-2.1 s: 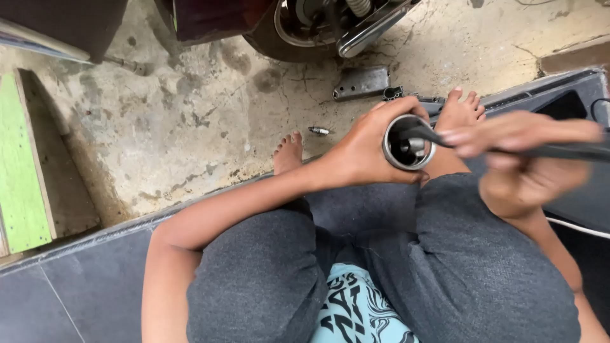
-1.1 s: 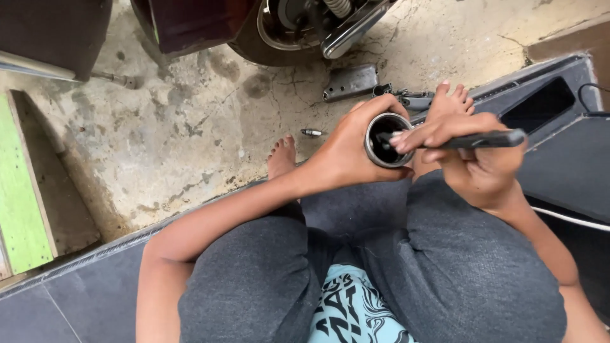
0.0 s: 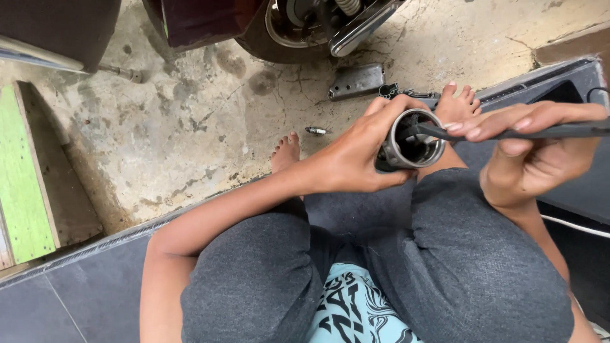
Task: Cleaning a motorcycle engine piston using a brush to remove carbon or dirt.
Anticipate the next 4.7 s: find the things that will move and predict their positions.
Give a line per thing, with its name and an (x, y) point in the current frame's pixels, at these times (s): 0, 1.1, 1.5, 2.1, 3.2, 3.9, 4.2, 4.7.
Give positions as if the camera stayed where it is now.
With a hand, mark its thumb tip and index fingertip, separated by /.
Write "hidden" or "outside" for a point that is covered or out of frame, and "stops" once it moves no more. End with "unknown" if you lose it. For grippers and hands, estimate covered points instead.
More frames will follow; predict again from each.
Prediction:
hollow metal piston: (413, 140) (411, 134) (405, 141) (403, 146) (392, 142) (393, 146) (393, 147) (394, 139)
black long-handled brush: (510, 134) (485, 153) (470, 148) (505, 166) (485, 169) (469, 161) (463, 159) (437, 153)
left hand: (404, 176)/(426, 113) (414, 171)/(427, 106) (417, 181)/(426, 120) (411, 180)/(423, 127) (404, 171)/(410, 126) (410, 180)/(413, 123) (405, 179)/(411, 126) (402, 172)/(411, 122)
right hand: (506, 141)/(531, 116) (458, 150)/(466, 144) (441, 151)/(458, 140) (480, 173)/(498, 156) (464, 162)/(484, 162) (460, 175)/(449, 154) (453, 168)/(439, 154) (416, 156)/(419, 154)

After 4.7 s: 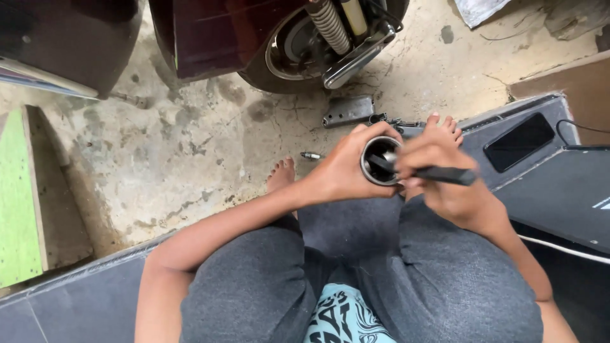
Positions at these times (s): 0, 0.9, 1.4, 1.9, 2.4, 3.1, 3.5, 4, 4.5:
hollow metal piston: (383, 160) (371, 147) (377, 153) (379, 153) (387, 165) (353, 124) (336, 119) (329, 115) (325, 114)
black long-handled brush: (421, 172) (447, 161) (428, 181) (451, 158) (432, 167) (420, 87) (373, 127) (359, 129) (348, 133)
left hand: (392, 191)/(398, 145) (380, 169)/(388, 132) (390, 175)/(391, 137) (397, 162)/(391, 130) (396, 165)/(400, 144) (369, 119)/(357, 85) (316, 99)/(349, 104) (307, 100)/(348, 100) (304, 98)/(340, 98)
right hand: (403, 176)/(405, 174) (445, 165)/(464, 145) (424, 189)/(441, 183) (433, 146)/(459, 139) (427, 166)/(412, 160) (466, 89)/(445, 79) (387, 137)/(415, 135) (387, 133)/(393, 141) (370, 146)/(360, 130)

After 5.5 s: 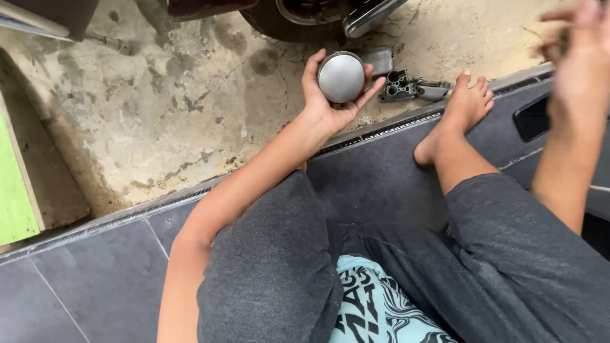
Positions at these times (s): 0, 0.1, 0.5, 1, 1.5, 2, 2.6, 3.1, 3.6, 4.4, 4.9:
hollow metal piston: (341, 77) (346, 78) (347, 86) (354, 98) (365, 109) (371, 101) (367, 99) (369, 105) (359, 109) (365, 122) (359, 126)
black long-handled brush: (564, 38) (571, 66) (530, 89) (451, 55) (407, 86) (400, 81) (409, 77) (391, 88) (386, 85) (434, 79) (412, 104)
left hand: (321, 51)/(351, 61) (326, 52)/(360, 63) (330, 58)/(363, 73) (373, 97)/(342, 76) (368, 135)/(372, 99) (379, 125)/(374, 90) (379, 125)/(365, 87) (373, 141)/(365, 85) (367, 137)/(365, 91) (382, 154)/(378, 108) (370, 154)/(375, 117)
right hand: (591, 7)/outside (604, 46)/(580, 40) (552, 79)/(560, 61) (463, 62)/(449, 71) (399, 89)/(426, 63) (385, 69)/(421, 61) (394, 69)/(424, 64) (374, 88)/(392, 79) (369, 94)/(375, 80) (406, 92)/(403, 89) (400, 118)/(386, 118)

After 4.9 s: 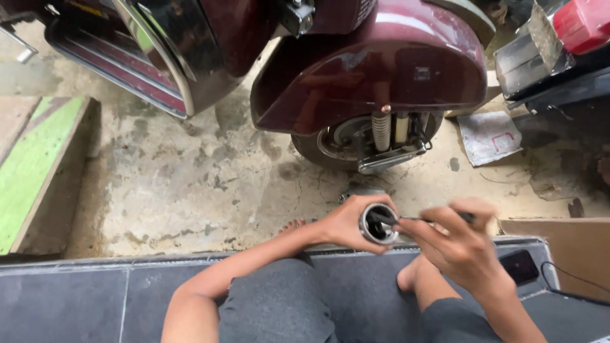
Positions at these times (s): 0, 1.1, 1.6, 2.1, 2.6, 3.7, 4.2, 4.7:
black long-handled brush: (422, 220) (417, 220) (424, 222) (431, 222) (445, 217) (441, 213) (433, 213) (417, 214)
right hand: (411, 228)/(402, 224) (400, 228)/(397, 227) (412, 227)/(401, 229) (425, 223)/(407, 225) (434, 211)/(426, 223) (420, 217)/(425, 217) (424, 221)/(412, 217) (403, 220)/(397, 219)

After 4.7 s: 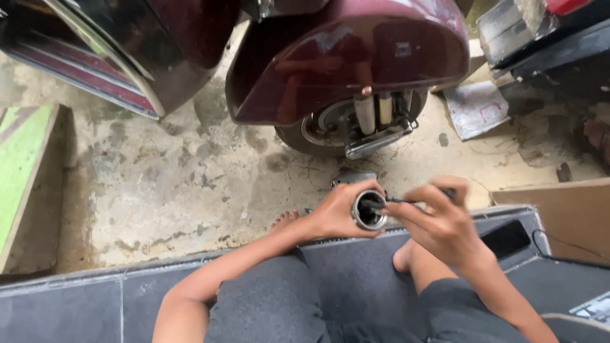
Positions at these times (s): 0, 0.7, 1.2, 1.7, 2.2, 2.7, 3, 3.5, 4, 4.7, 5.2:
hollow metal piston: (370, 211) (366, 203) (365, 197) (366, 196) (360, 194) (363, 196) (364, 196) (363, 198) (363, 198) (367, 201) (370, 209)
black long-handled brush: (408, 200) (432, 205) (434, 201) (413, 196) (403, 193) (399, 194) (403, 192) (401, 194) (411, 196) (416, 193) (415, 200)
left hand: (377, 233)/(382, 200) (379, 226)/(380, 192) (381, 220)/(377, 183) (381, 217)/(376, 185) (380, 219)/(373, 183) (379, 221)/(373, 185) (379, 221)/(374, 185) (378, 222)/(374, 187) (378, 224)/(375, 186) (381, 228)/(378, 190) (379, 236)/(381, 198)
right hand: (394, 207)/(388, 206) (411, 211)/(418, 206) (414, 205)/(414, 203) (406, 195)/(393, 197) (399, 192)/(380, 195) (381, 191)/(384, 203) (386, 189)/(388, 202) (373, 192)/(381, 200) (386, 193)/(390, 198) (391, 193)/(394, 201) (396, 209)/(388, 206)

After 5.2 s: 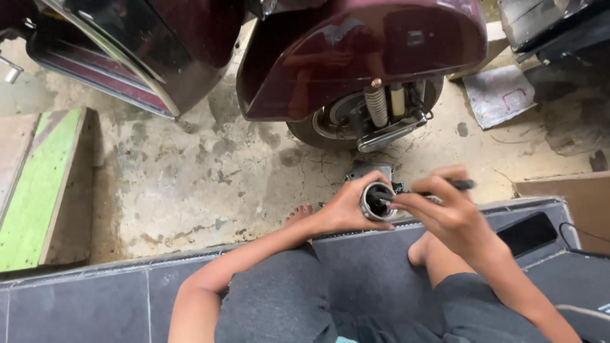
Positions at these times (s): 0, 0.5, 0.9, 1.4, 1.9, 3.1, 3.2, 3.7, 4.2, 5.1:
hollow metal piston: (378, 202) (375, 200) (375, 199) (372, 196) (375, 198) (369, 203) (372, 204) (372, 203) (379, 200) (372, 185)
black long-handled brush: (424, 191) (415, 194) (428, 189) (431, 187) (426, 185) (407, 190) (410, 192) (412, 190) (423, 193) (429, 214)
left hand: (389, 229)/(390, 190) (391, 226)/(390, 189) (390, 226)/(390, 187) (384, 222)/(380, 184) (388, 226)/(389, 187) (388, 236)/(390, 198) (388, 237)/(391, 198) (387, 234)/(392, 197) (392, 224)/(397, 188) (388, 205)/(389, 170)
right hand: (405, 201)/(396, 199) (389, 194)/(390, 201) (394, 195)/(400, 195) (402, 195)/(404, 193) (394, 192)/(395, 195) (442, 193)/(443, 201) (443, 195)/(444, 203) (443, 194)/(442, 201) (528, 232)/(581, 185) (432, 228)/(430, 209)

